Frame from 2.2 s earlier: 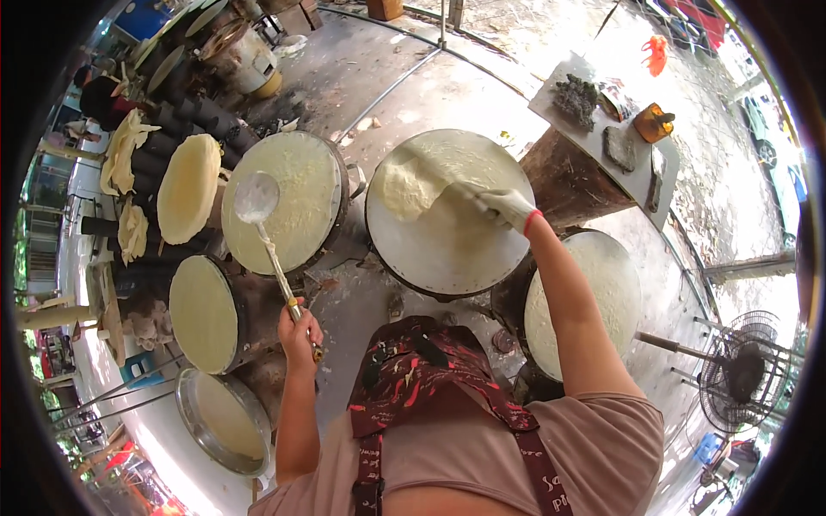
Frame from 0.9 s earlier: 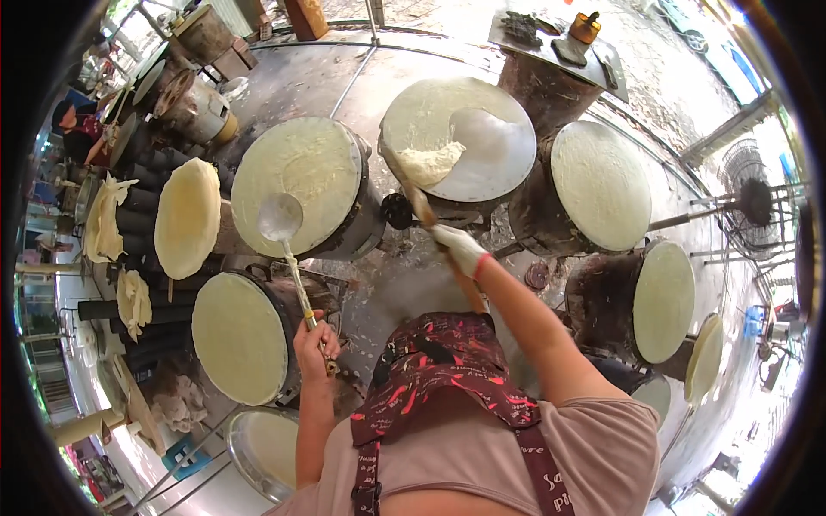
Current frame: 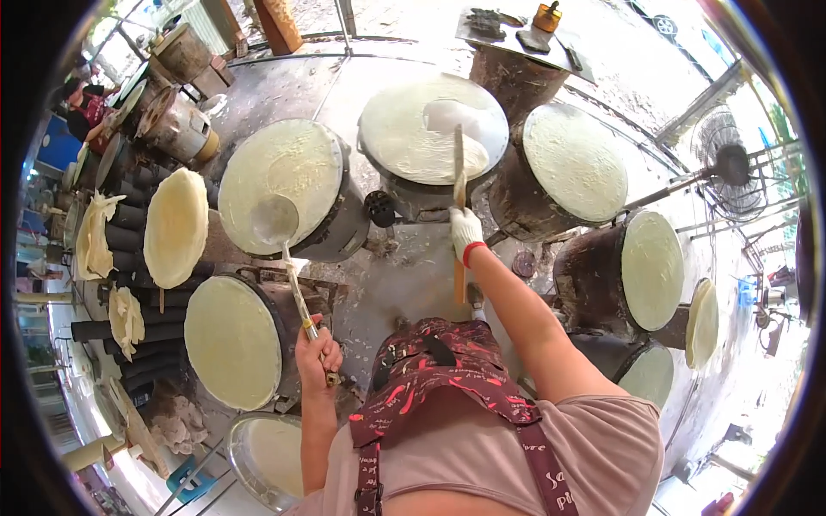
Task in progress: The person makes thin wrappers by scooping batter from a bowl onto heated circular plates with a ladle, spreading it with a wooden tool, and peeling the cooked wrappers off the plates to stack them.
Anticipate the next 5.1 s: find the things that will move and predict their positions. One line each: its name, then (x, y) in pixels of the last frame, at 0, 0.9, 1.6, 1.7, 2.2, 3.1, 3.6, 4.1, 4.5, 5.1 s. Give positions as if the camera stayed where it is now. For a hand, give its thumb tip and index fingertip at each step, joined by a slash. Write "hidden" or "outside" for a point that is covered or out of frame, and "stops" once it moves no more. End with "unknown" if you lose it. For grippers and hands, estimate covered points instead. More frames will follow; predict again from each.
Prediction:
metal ladle: (292, 273) (419, 194) (397, 193) (394, 193) (422, 199) (438, 173) (424, 183) (271, 373) (242, 451) (242, 448)
wooden spreader stick: (460, 206) (489, 214) (494, 165) (500, 153) (474, 145) (482, 182) (461, 182) (326, 227) (217, 265) (233, 195)
thin round wrapper: (232, 342) (232, 342) (232, 342) (232, 342) (232, 342) (232, 342) (232, 342) (232, 342) (232, 342) (208, 284)
left hand: (322, 335)/(320, 317) (451, 258)/(446, 246) (416, 254)/(412, 245) (411, 254)/(408, 244) (441, 252)/(436, 246) (462, 200)/(459, 203) (442, 215)/(445, 219) (303, 382)/(302, 381) (266, 456)/(265, 454) (260, 450)/(261, 448)
right hand: (454, 208)/(449, 212) (510, 233)/(503, 229) (496, 162)/(493, 160) (502, 156)/(497, 152) (485, 150)/(481, 145) (493, 194)/(486, 194) (480, 190)/(471, 191) (334, 251)/(338, 255) (228, 278)/(238, 270) (231, 216)/(237, 213)

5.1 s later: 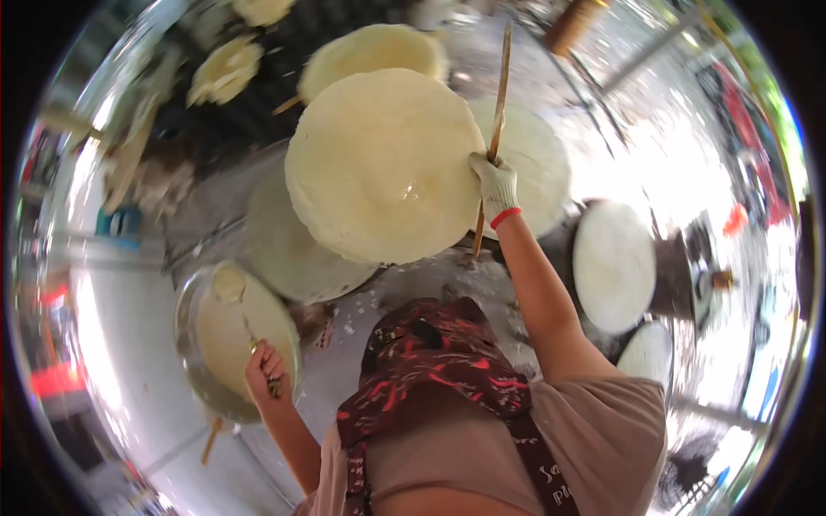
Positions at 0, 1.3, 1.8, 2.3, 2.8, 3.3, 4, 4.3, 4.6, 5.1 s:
metal ladle: (246, 322) (286, 296) (260, 320) (260, 325) (277, 329) (326, 425) (363, 449) (362, 447) (363, 448) (356, 457)
wooden spreader stick: (494, 144) (576, 123) outside (377, 82) (334, 230) (376, 447) (401, 457) (399, 455) (401, 455) (392, 459)
thin round wrapper: (385, 168) (391, 72) (391, 72) hidden hidden hidden hidden hidden hidden hidden
thin round wrapper: (532, 165) (489, 144) (418, 86) (375, 58) (374, 73) stops
left hand: (264, 343)/(266, 341) (291, 324)/(299, 321) (276, 342)/(281, 338) (280, 345)/(283, 340) (296, 355)/(304, 349) (357, 446)/(365, 441) (382, 463)/(385, 455) (381, 462)/(385, 453) (382, 462)/(386, 454) (377, 466)/(381, 460)
right hand: (475, 156)/(475, 157) (556, 120)/(557, 127) (455, 7)/(461, 7) (388, 77)/(389, 77) (322, 232)/(313, 224) (365, 438)/(346, 435) (386, 257)/(386, 261) (390, 256)/(390, 259) (392, 257)/(392, 259) (350, 441)/(343, 441)

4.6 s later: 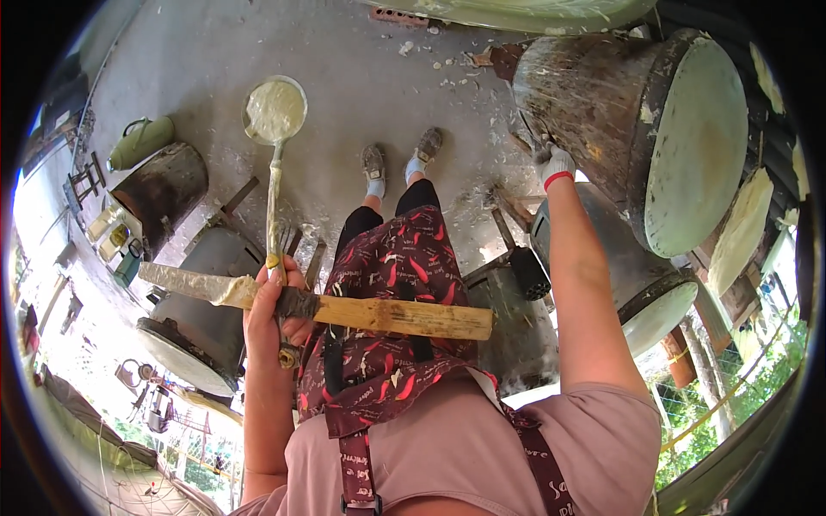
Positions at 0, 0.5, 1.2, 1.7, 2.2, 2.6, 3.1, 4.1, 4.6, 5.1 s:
metal ladle: (275, 197) (248, 203) outside outside hidden hidden (758, 343) (636, 328) (672, 318) (692, 290)
wooden spreader stick: (316, 307) (294, 292) (238, 96) outside outside hidden (663, 292) (585, 351) (610, 345) (632, 332)
left hand: (271, 271)/(290, 260) (257, 267)/(274, 263) (322, 56)/(318, 89) outside unknown
right hand: (550, 143)/(548, 143) (504, 411)/(472, 374) (361, 186)/(387, 39) outside outside unknown

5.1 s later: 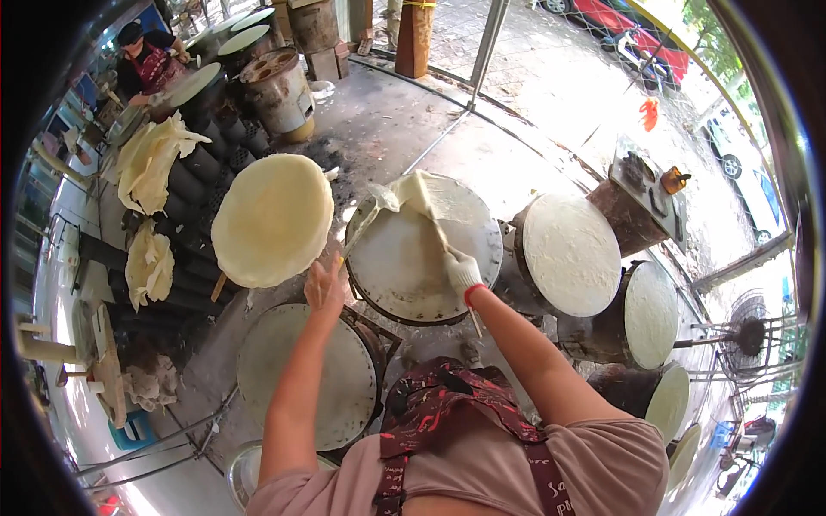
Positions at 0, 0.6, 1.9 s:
metal ladle: (359, 232) (351, 299) (421, 344)
wooden spreader stick: (445, 245) (474, 234) (462, 220)
left hand: (329, 274)/(329, 250) (333, 358)/(332, 334) (446, 400)/(433, 394)
right hand: (455, 251)/(454, 242) (482, 241)/(478, 243) (471, 220)/(468, 227)

